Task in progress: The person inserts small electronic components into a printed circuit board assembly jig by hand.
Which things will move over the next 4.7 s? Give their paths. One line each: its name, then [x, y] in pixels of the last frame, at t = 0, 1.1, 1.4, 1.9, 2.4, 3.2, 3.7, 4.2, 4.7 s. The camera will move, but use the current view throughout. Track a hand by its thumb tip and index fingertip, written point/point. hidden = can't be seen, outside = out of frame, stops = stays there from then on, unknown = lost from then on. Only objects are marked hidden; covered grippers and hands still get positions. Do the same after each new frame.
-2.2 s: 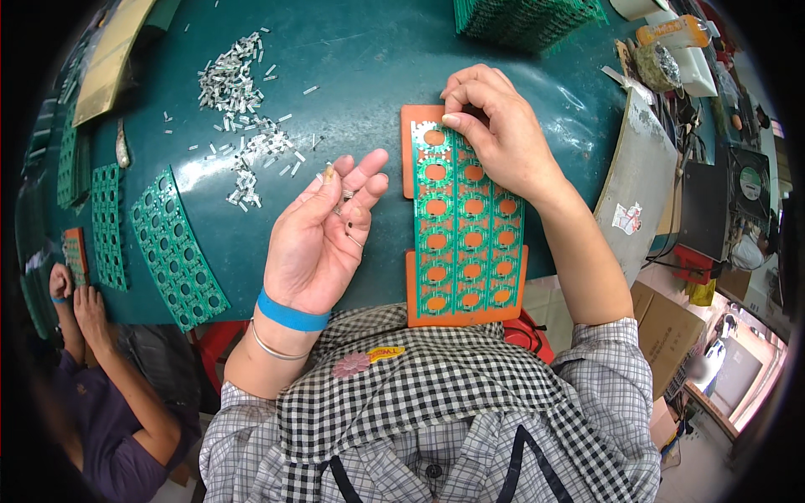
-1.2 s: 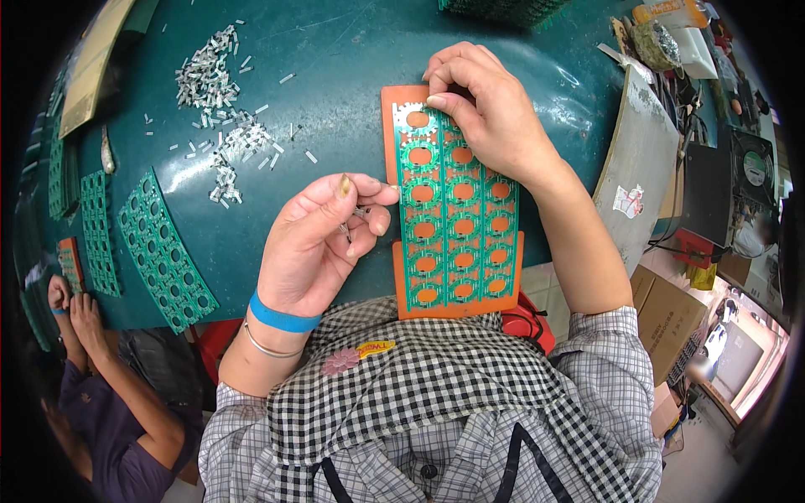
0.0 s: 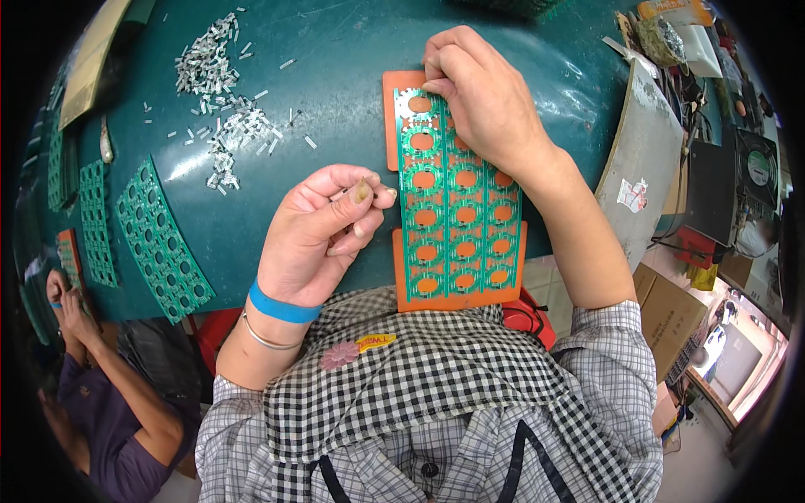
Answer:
handful of small black electronic components: [340, 197] [365, 222] [323, 195] [322, 211] [333, 216] [325, 210] [339, 219] [347, 220] [340, 221]
small black component with wire leads: [375, 195] [385, 181] [426, 123] [423, 124] [422, 124] hidden hidden hidden hidden
small black component with wire leads: hidden hidden hidden hidden [343, 171] [372, 185] [419, 165] [428, 161] [426, 159]
left hand: [360, 188]/[374, 180] [372, 181]/[396, 173] [313, 163]/[338, 138] [310, 163]/[341, 157] [332, 173]/[360, 152] [360, 190]/[371, 170] [384, 200]/[390, 189] [389, 200]/[397, 196] [381, 197]/[389, 197]
right hand: [435, 81]/[440, 74] [409, 182]/[413, 173] [442, 122]/[450, 114] [437, 120]/[447, 115] [433, 117]/[445, 110] [430, 125]/[434, 111] [438, 157]/[444, 151] [438, 173]/[448, 165] [443, 159]/[451, 153]

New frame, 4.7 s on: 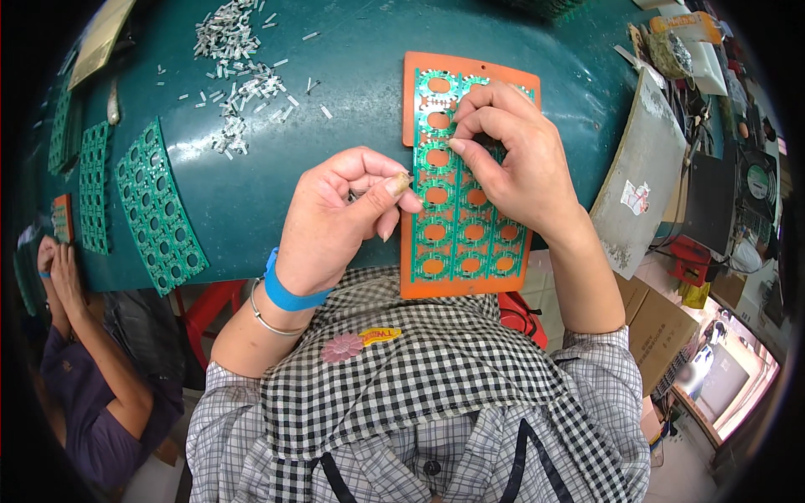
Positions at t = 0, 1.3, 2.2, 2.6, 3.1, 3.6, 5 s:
handful of small black electronic components: [355, 196] [347, 193] [348, 191] [339, 183] [357, 199] [326, 151] [369, 223]
small black component with wire leads: [410, 176] [460, 178] [441, 182] hidden hidden hidden hidden
left hand: [401, 175]/[407, 176] [397, 176]/[410, 167] [353, 148]/[369, 138] [373, 171]/[381, 158] [399, 193]/[412, 168] [310, 143]/[332, 111] [384, 175]/[414, 140]
right hand: [463, 145]/[472, 139] [472, 182]/[480, 178] [457, 183]/[462, 175] [449, 186]/[456, 177] [447, 194]/[457, 190] [461, 217]/[469, 215] [420, 182]/[415, 173]

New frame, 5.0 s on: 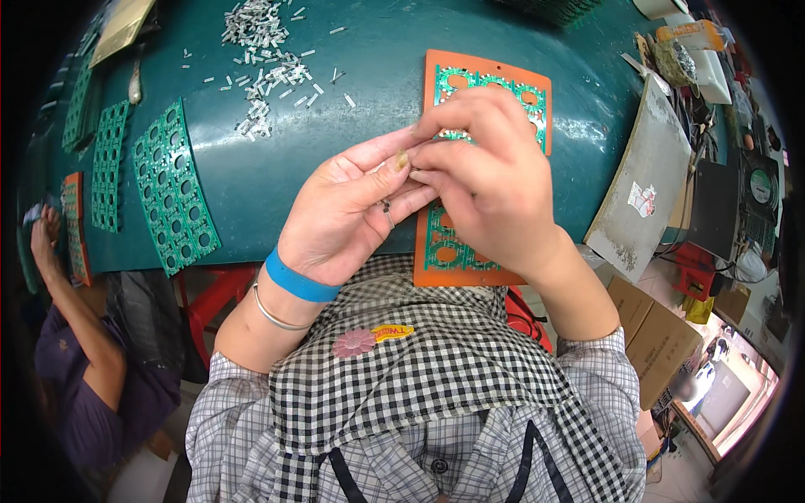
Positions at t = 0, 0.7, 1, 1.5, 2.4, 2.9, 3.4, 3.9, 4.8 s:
handful of small black electronic components: [385, 205] [340, 174] [339, 173] [345, 176] [372, 172] hidden hidden hidden hidden
left hand: [403, 156]/[431, 129] [343, 123]/[375, 102] [337, 120]/[368, 99] [347, 121]/[381, 105] [416, 170]/[428, 145] [349, 101]/[338, 91] [334, 98]/[325, 95] [329, 98]/[319, 94] [379, 80]/[379, 91]
right hand: [436, 167]/[432, 154] [474, 245]/[475, 240] [474, 243]/[475, 238] [463, 241]/[468, 241] [482, 141]/[486, 139] [517, 79]/[519, 78] [508, 80]/[515, 80] [506, 72]/[511, 68] [463, 102]/[464, 93]

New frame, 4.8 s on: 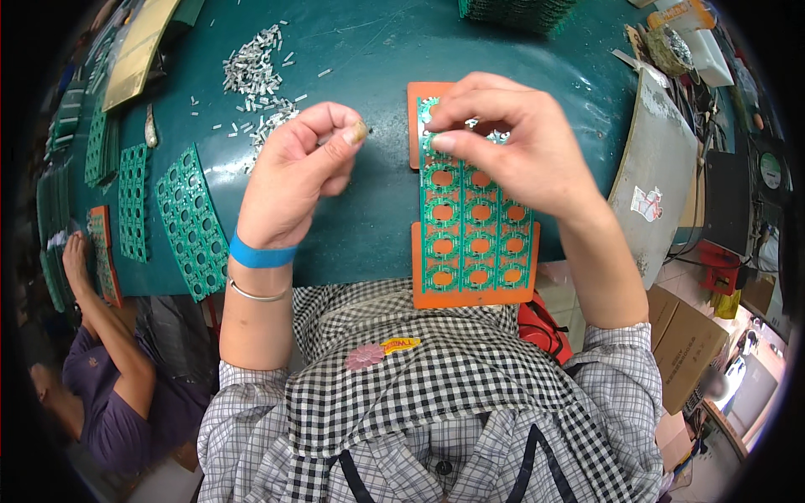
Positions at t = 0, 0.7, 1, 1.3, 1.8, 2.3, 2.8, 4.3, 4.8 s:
handful of small black electronic components: hidden hidden [374, 190] hidden hidden hidden hidden [334, 202] hidden
small black component with wire leads: [370, 130] [409, 163] [440, 171] [491, 128] [483, 127] hidden hidden hidden hidden
left hand: [362, 125]/[365, 134] [398, 156]/[408, 166] [426, 176]/[424, 178] [392, 163]/[401, 167] [348, 158]/[349, 163] [351, 166]/[349, 173] [395, 185]/[413, 173] [336, 158]/[366, 138] [371, 177]/[392, 167]
right hand: [442, 136]/[443, 126] [418, 165]/[419, 161] [453, 157]/[458, 154] [503, 128]/[504, 124] [498, 125]/[497, 118] [492, 125]/[495, 118] [505, 140]/[507, 120] [500, 163]/[507, 157] [494, 169]/[498, 158]

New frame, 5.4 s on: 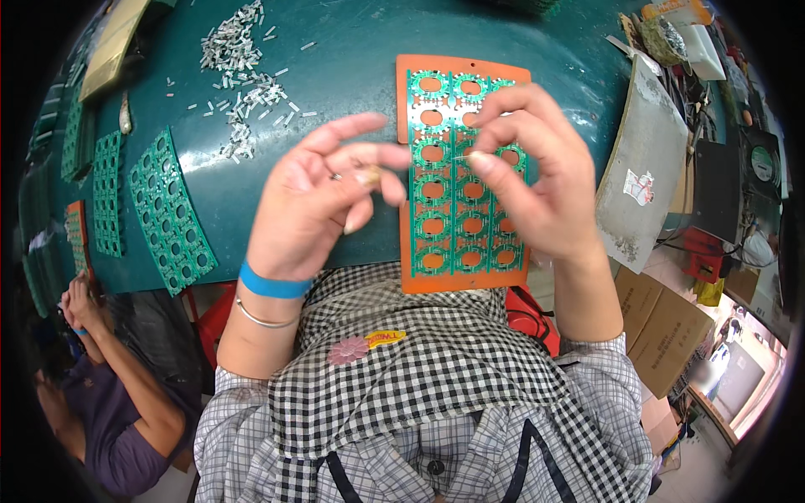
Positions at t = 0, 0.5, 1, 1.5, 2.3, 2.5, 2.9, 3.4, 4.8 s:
handful of small black electronic components: hidden [314, 190] [323, 192] [333, 191] [368, 216] [298, 147] [319, 159] [327, 189] [393, 218]
small black component with wire leads: hidden hidden hidden [391, 176] [440, 221] [488, 203] [481, 212] hidden hidden
left hand: [373, 168]/[382, 122] [323, 138]/[346, 114] [330, 134]/[360, 123] [381, 181]/[390, 175] [429, 226]/[423, 223] [283, 122]/[299, 102] [306, 139]/[331, 106] [328, 146]/[353, 118] [398, 192]/[415, 129]
right hand: [476, 165]/[487, 157] [500, 176]/[508, 172] [500, 178]/[508, 172] [494, 172]/[497, 163] [455, 220]/[458, 208] [503, 203]/[507, 195] [496, 211]/[502, 209] [492, 206]/[497, 203] [443, 201]/[448, 185]

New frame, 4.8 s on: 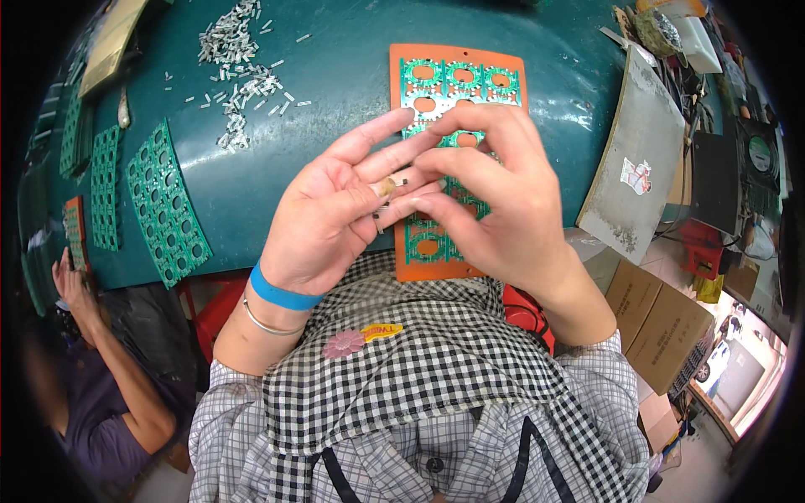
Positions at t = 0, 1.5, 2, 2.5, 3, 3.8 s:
handful of small black electronic components: [387, 201] [337, 157] [342, 163] [333, 192] [346, 199] [366, 210]
small black component with wire leads: hidden hidden hidden [354, 146] [387, 173] [481, 127]
left hand: [392, 174]/[410, 115] [325, 140]/[352, 106] [338, 139]/[370, 111] [337, 141]/[377, 128] [376, 180]/[388, 178] [415, 201]/[426, 195]
right hand: [438, 186]/[443, 167] [491, 227]/[502, 204] [492, 222]/[487, 213] [483, 220]/[482, 211] [486, 226]/[485, 219] [491, 127]/[495, 125]

